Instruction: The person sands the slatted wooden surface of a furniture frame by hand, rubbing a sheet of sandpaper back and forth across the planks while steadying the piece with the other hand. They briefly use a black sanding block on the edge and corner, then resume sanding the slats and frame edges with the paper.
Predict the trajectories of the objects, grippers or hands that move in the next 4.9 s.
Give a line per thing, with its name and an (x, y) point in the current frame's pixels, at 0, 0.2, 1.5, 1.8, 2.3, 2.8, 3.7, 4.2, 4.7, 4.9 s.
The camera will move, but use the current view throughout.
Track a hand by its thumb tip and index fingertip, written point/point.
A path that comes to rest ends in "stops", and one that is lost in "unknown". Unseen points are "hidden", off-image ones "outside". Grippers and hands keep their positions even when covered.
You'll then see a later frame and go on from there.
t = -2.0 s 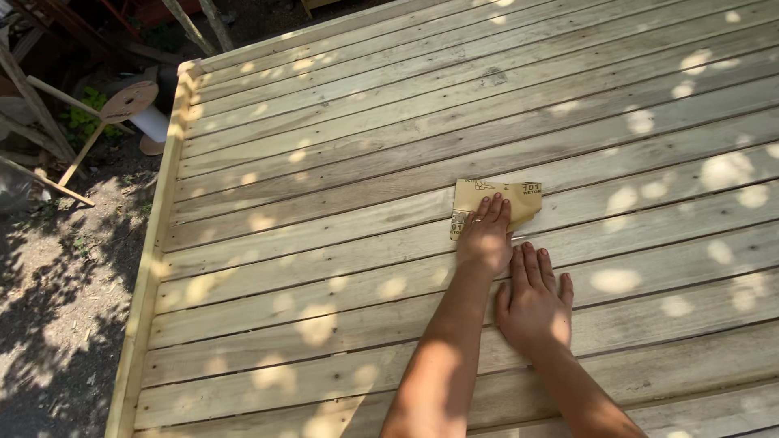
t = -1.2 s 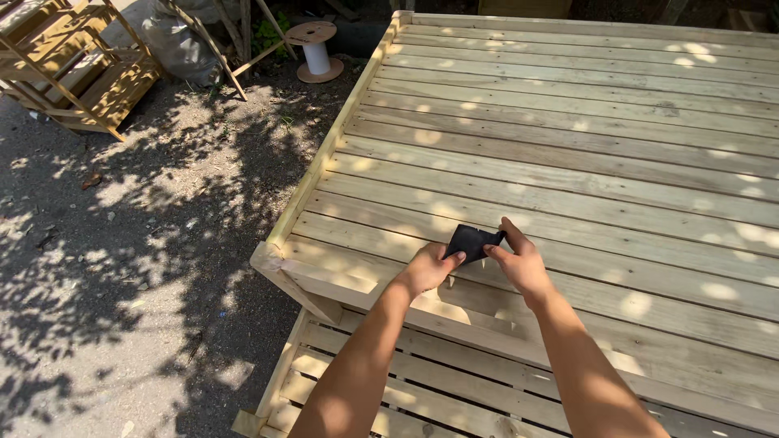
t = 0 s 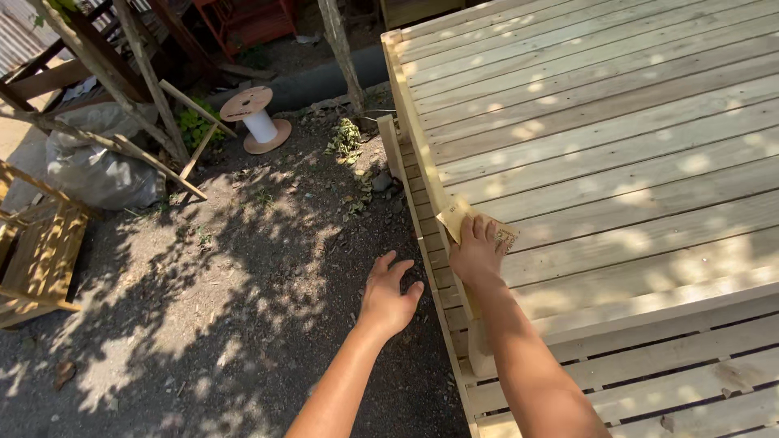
tan and black sandpaper sheet: (472, 224) (484, 224) (656, 167) (751, 142) (558, 222) (685, 185) (637, 190) (660, 177) (702, 174) (761, 151)
left hand: (418, 284)/(407, 262) (384, 249)/(381, 232) (578, 150)/(598, 131) (575, 150)/(598, 130) (587, 158)/(612, 142) (603, 150)/(625, 136) (606, 154)/(632, 140) (611, 151)/(636, 138) stops
right hand: (450, 236)/(466, 204) (446, 225)/(469, 200) (616, 155)/(646, 144) (711, 124)/(749, 114) (522, 218)/(552, 203) (642, 176)/(679, 164) (597, 184)/(632, 170) (620, 171)/(655, 158) (664, 162)/(705, 152) (719, 137)/(762, 127)

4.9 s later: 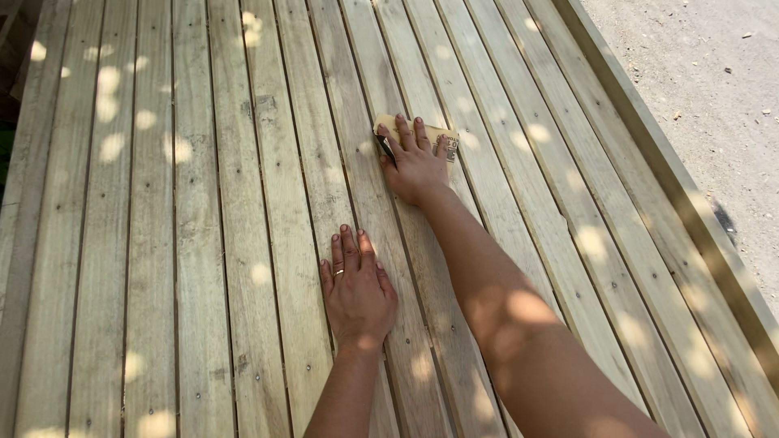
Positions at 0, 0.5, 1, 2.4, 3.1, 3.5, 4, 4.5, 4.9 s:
tan and black sandpaper sheet: (415, 137) (520, 387) (448, 136) (533, 252) (509, 190) (527, 238) (525, 277) (531, 291) (457, 153)
left hand: (375, 264)/(359, 230) (378, 259)/(359, 228) (373, 260)/(354, 226) (436, 269)/(425, 229) (437, 265)/(427, 225) (437, 265)/(427, 228) (437, 263)/(426, 226) (438, 261)/(428, 224) (434, 263)/(420, 225)
right hand: (383, 157)/(381, 123) (485, 423)/(477, 373) (411, 152)/(412, 118) (502, 272)/(502, 235) (484, 205)/(486, 174) (505, 257)/(502, 229) (495, 307)/(491, 264) (503, 320)/(494, 278) (425, 175)/(426, 143)

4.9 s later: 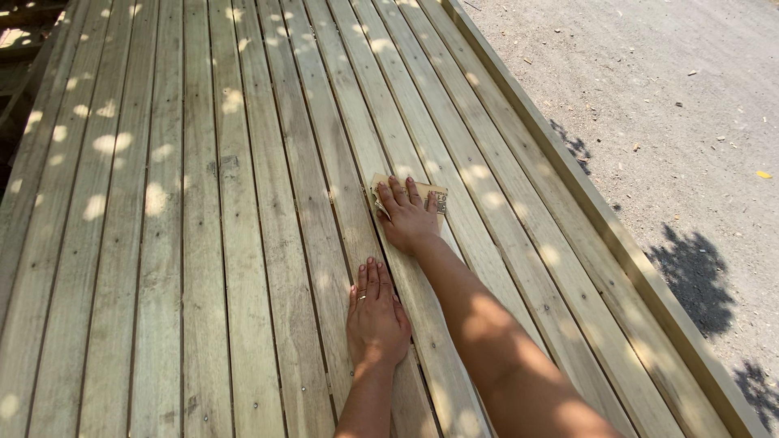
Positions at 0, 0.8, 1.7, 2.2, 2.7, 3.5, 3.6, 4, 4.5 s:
tan and black sandpaper sheet: (408, 196) (468, 212) (498, 246) (504, 228) (509, 243) (512, 228) (532, 260) (525, 236) (568, 313)
left hand: (391, 299)/(377, 263) (382, 300)/(369, 264) (450, 310)/(436, 274) stops
right hand: (380, 217)/(380, 188) (434, 228)/(440, 198) (464, 267)/(468, 230) (472, 243)/(474, 216) (482, 260)/(479, 229) (486, 239)/(487, 203) (505, 276)/(503, 246) (498, 246)/(498, 219) (536, 323)/(532, 288)

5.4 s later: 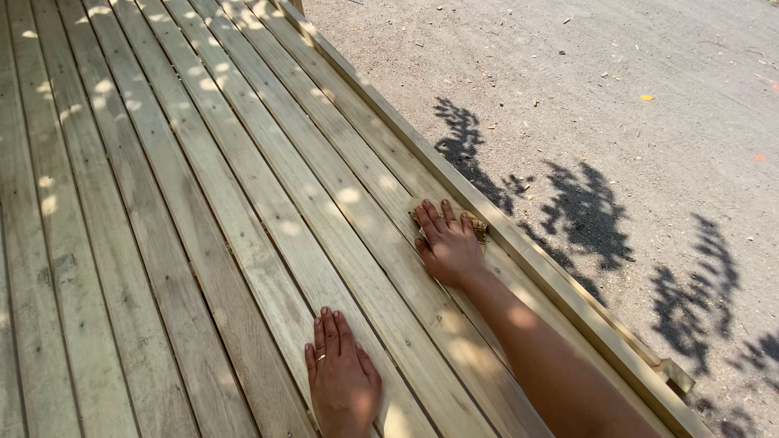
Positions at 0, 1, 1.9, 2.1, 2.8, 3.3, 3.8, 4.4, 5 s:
tan and black sandpaper sheet: (449, 224) (477, 245) (508, 287) (498, 285) (522, 428) outside (486, 330) (510, 339) outside
left hand: (356, 347)/(334, 313) (345, 344)/(325, 313) (402, 383)/(386, 344) (402, 383)/(385, 344) (508, 419)/(502, 404) outside (499, 367)/(496, 331) (524, 371)/(523, 336) outside
right hand: (417, 240)/(419, 205) (434, 248)/(443, 213) (451, 284)/(464, 244) (443, 290)/(450, 249) (568, 427)/(546, 428) outside outside outside outside

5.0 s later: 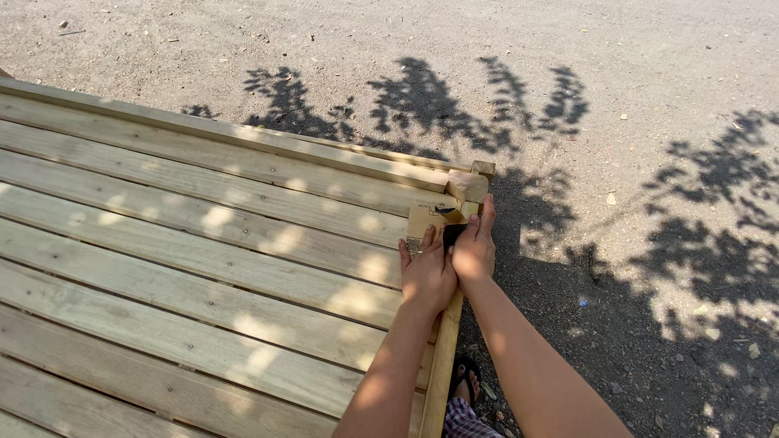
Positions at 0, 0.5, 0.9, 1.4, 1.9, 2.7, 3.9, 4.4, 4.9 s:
tan and black sandpaper sheet: (436, 226) (434, 212) (433, 210) (351, 197) (291, 181) (303, 221) (343, 268) (384, 239) (407, 268)
left hand: (445, 247)/(439, 223) (455, 229)/(460, 210) (453, 233)/(459, 211) (371, 211)/(368, 195) (316, 192)/(313, 175) (328, 237)/(321, 214) (341, 283)/(344, 272) (373, 241)/(375, 243) (390, 268)/(392, 263)

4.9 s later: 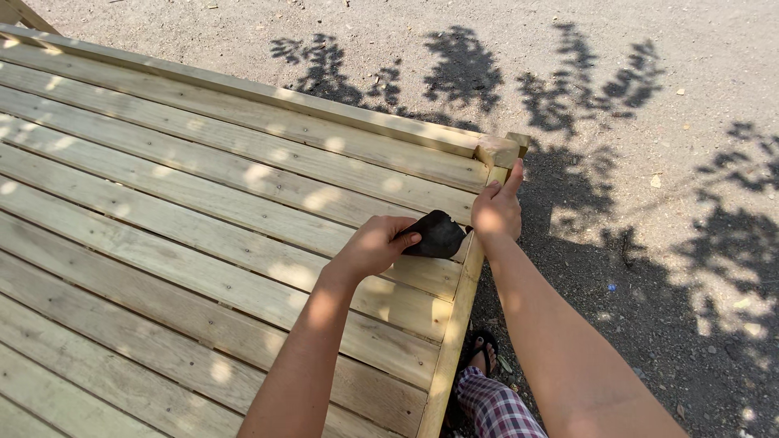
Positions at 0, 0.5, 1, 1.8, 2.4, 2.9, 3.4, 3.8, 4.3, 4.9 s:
tan and black sandpaper sheet: (433, 235) (330, 209) (327, 218) (418, 212) (443, 213) (425, 228) (455, 190) (434, 222) (448, 198) (442, 224)
left hand: (417, 234)/(418, 229) (345, 225)/(346, 201) (354, 239)/(348, 216) (401, 207)/(412, 211) (386, 248)/(376, 229) (374, 248)/(367, 233) (453, 276)/(456, 252) (397, 255)/(392, 236) (384, 253)/(378, 245) (386, 252)/(382, 243)
right hand: (495, 182)/(521, 158) (494, 183)/(521, 159) (495, 182)/(524, 158) (457, 181)/(478, 144) (479, 226)/(487, 220) (469, 235)/(465, 232) (472, 207)/(481, 200) (476, 240)/(478, 236) (465, 215)/(472, 212) (469, 239)/(465, 235)

